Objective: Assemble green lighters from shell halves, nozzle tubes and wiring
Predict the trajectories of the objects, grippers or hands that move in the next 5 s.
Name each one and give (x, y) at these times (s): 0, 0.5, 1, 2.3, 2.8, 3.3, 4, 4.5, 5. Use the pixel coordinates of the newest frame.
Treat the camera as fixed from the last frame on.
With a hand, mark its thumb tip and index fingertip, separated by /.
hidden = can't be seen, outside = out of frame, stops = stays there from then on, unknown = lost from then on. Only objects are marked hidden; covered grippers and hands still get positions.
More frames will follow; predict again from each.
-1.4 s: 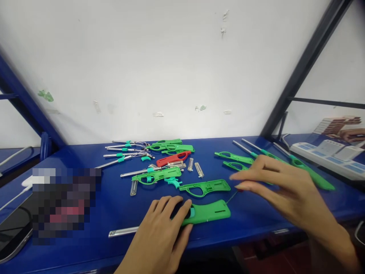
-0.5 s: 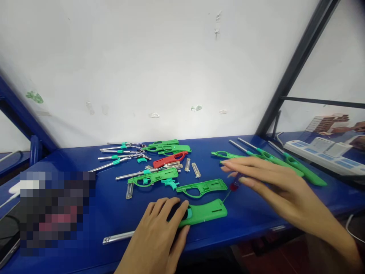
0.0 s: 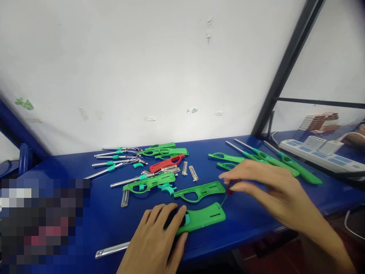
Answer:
small screwdriver with red and purple handle: (229, 191) (231, 193) (233, 189) (228, 194) (202, 203) stops
assembled green lighter: (186, 222) (186, 223) (185, 223) (191, 227) (189, 226) (191, 224) (184, 226) (191, 228) (224, 213)
left hand: (178, 231)/(187, 208) (178, 230)/(187, 207) (179, 229)/(187, 207) (182, 237)/(190, 218) (177, 235)/(185, 223) (177, 232)/(184, 223) (169, 231)/(177, 217) (164, 225)/(176, 214) (162, 225)/(175, 209)
right hand: (232, 184)/(221, 181) (232, 186)/(223, 180) (229, 184)/(224, 176) (231, 197)/(233, 194) (215, 193)/(216, 203) (207, 255)/(188, 207) (202, 243)/(179, 221) (227, 248)/(183, 223) (247, 253)/(223, 207)

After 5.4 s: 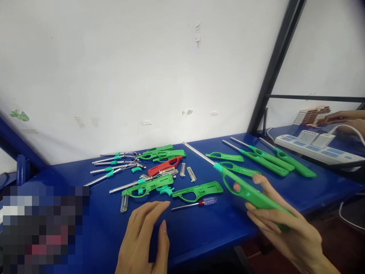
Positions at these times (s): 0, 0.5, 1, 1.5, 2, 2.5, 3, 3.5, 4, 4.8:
assembled green lighter: (241, 187) (237, 187) (269, 160) (254, 174) (265, 174) (274, 176) (270, 168) (255, 163) (255, 166) (255, 166)
green shell half: (225, 157) (225, 157) (225, 157) (225, 157) (225, 157) (225, 157) (221, 160) (218, 161) stops
green shell half: (240, 170) (240, 170) (240, 170) (234, 168) (232, 170) (231, 170) (230, 169) (230, 169) (226, 169) (229, 170)
left hand: (160, 222)/(166, 204) (161, 223)/(173, 213) (163, 225)/(176, 216) (162, 226)/(177, 221) (163, 225)/(178, 221) (164, 226)/(178, 223) (164, 226)/(179, 223) (165, 228)/(179, 224) (165, 227)/(180, 223) (148, 188)/(152, 180)
right hand: (256, 208)/(253, 179) (252, 211)/(244, 176) (268, 172)/(269, 156) (259, 182)/(251, 169) (269, 182)/(261, 170) (279, 184)/(272, 171) (275, 175)/(271, 169) (249, 168)/(246, 164) (232, 162)/(225, 158) (232, 160)/(226, 156)

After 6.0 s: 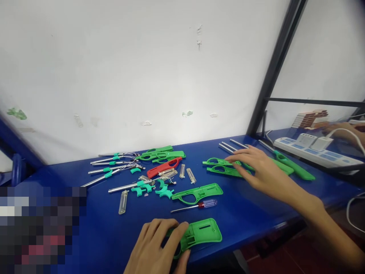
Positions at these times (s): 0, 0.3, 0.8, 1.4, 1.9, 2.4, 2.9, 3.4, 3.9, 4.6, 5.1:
metal nozzle tube with teal collar and wires: (140, 184) (140, 184) (139, 184) (136, 173) (138, 241) (137, 242) (138, 241) (139, 239) (131, 241) (130, 242) (130, 244)
left hand: (179, 244)/(188, 225) (157, 221)/(165, 208) (136, 182)/(141, 181) (132, 173)/(138, 172) (126, 243)/(138, 230) (129, 242)/(141, 235) (138, 242)/(135, 240) (129, 247)/(147, 230) (128, 250)/(151, 234) (133, 249)/(153, 237) (146, 249)/(156, 233)
right hand: (233, 165)/(225, 161) (213, 192)/(202, 189) (210, 242)/(195, 235) (209, 245)/(197, 232) (211, 242)/(200, 209) (211, 242)/(200, 209) (211, 241)/(200, 214) (212, 241)/(199, 215) (210, 243)/(198, 223) (210, 240)/(198, 229) (209, 242)/(197, 231)

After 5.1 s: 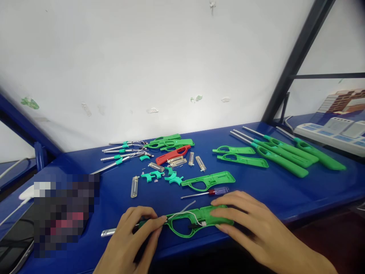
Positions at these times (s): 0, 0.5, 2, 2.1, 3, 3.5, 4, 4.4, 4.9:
green shell half: (198, 219) (202, 216) (203, 217) (203, 217) (204, 217) stops
metal nozzle tube with teal collar and wires: (143, 224) (155, 220) (149, 221) (149, 220) (149, 216) (149, 220) (149, 217) (150, 216) (152, 215)
teal trigger piece: (175, 180) (175, 180) (192, 219) (191, 220) (192, 219) (195, 219) (194, 214) (196, 216) (197, 217)
left hand: (158, 229)/(168, 215) (159, 196)/(164, 190) (174, 218)/(179, 224) (173, 219)/(178, 225) (176, 217)/(180, 222) (179, 217)/(183, 223) (178, 216)/(184, 214) (168, 217)/(184, 212) (187, 225)/(189, 213)
right hand: (221, 227)/(208, 216) (208, 222)/(205, 219) (209, 220)/(208, 220) (209, 218)/(209, 219) (210, 218)/(208, 218) (210, 217)/(208, 218) (211, 221)/(208, 219) (211, 222)/(208, 220) (214, 223)/(208, 221)

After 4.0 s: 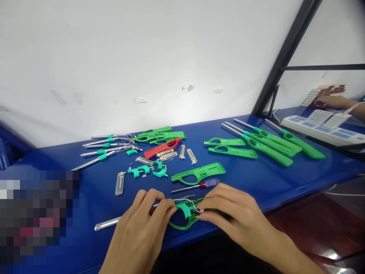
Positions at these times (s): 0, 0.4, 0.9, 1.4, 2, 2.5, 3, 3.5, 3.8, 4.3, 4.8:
metal nozzle tube with teal collar and wires: (134, 216) (135, 215) (137, 214) (138, 213) (138, 213) (138, 214) (138, 213) (143, 215) (139, 219) (137, 222) (136, 217)
left hand: (166, 212)/(173, 209) (156, 214)/(173, 208) (175, 221)/(178, 209) (180, 227)/(177, 213) (179, 224)/(176, 215) (173, 230)/(177, 219) (171, 231)/(177, 218) (146, 220)/(153, 200) (144, 224)/(152, 212) (141, 227)/(156, 210) (143, 220)/(157, 207)
right hand: (200, 215)/(197, 214) (200, 216)/(197, 214) (203, 217)/(197, 216) (203, 213)/(199, 217) (202, 211)/(204, 223) (200, 212)/(199, 220) (200, 221)/(196, 215) (200, 221)/(196, 213) (200, 221)/(196, 213) (200, 220)/(196, 212) (201, 216)/(194, 209)

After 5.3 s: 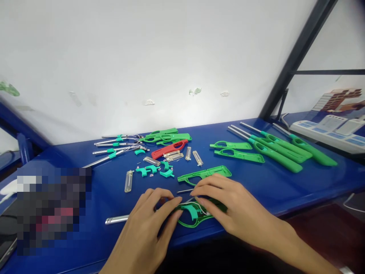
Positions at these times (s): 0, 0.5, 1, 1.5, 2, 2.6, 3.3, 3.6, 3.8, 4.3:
clear fuel tank: (197, 158) (197, 158) (197, 158) (197, 158) (197, 158) (197, 158) (201, 157) (204, 153) (210, 162) (209, 164)
left hand: (175, 208)/(184, 198) (176, 208)/(187, 203) (177, 209)/(188, 205) (177, 209)/(189, 207) (177, 209)/(188, 209) (161, 191)/(169, 187) (148, 174)/(148, 180) (145, 175)/(147, 180) (147, 178)/(147, 180) (147, 177)/(150, 177)
right hand: (200, 198)/(191, 196) (204, 201)/(192, 205) (207, 204)/(191, 208) (207, 202)/(191, 207) (208, 204)/(191, 209) (210, 165)/(195, 165) (203, 156)/(202, 159) (207, 156)/(207, 156) (212, 166)/(212, 165) (210, 168)/(211, 168)

